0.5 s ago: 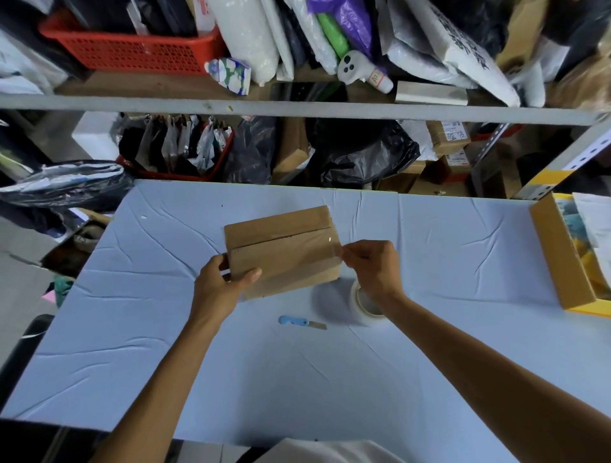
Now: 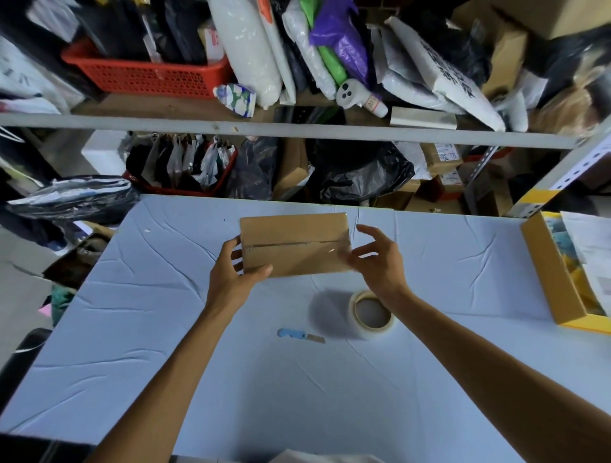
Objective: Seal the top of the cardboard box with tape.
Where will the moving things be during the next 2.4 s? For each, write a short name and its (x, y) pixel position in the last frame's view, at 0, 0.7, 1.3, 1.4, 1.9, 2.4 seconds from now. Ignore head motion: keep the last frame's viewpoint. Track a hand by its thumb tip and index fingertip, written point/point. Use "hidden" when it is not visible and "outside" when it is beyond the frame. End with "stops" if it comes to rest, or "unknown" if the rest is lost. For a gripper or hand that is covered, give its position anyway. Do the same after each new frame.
small brown cardboard box: (295, 245) (301, 232) (298, 216) (297, 216) (293, 235) (298, 265)
left hand: (271, 264)/(246, 236) (257, 242)/(245, 230) (261, 237)/(238, 204) (262, 232)/(239, 202) (267, 247)/(243, 225) (271, 297)/(251, 264)
right hand: (340, 249)/(355, 226) (347, 225)/(358, 212) (340, 236)/(351, 198) (337, 234)/(348, 200) (320, 253)/(340, 226) (323, 291)/(347, 268)

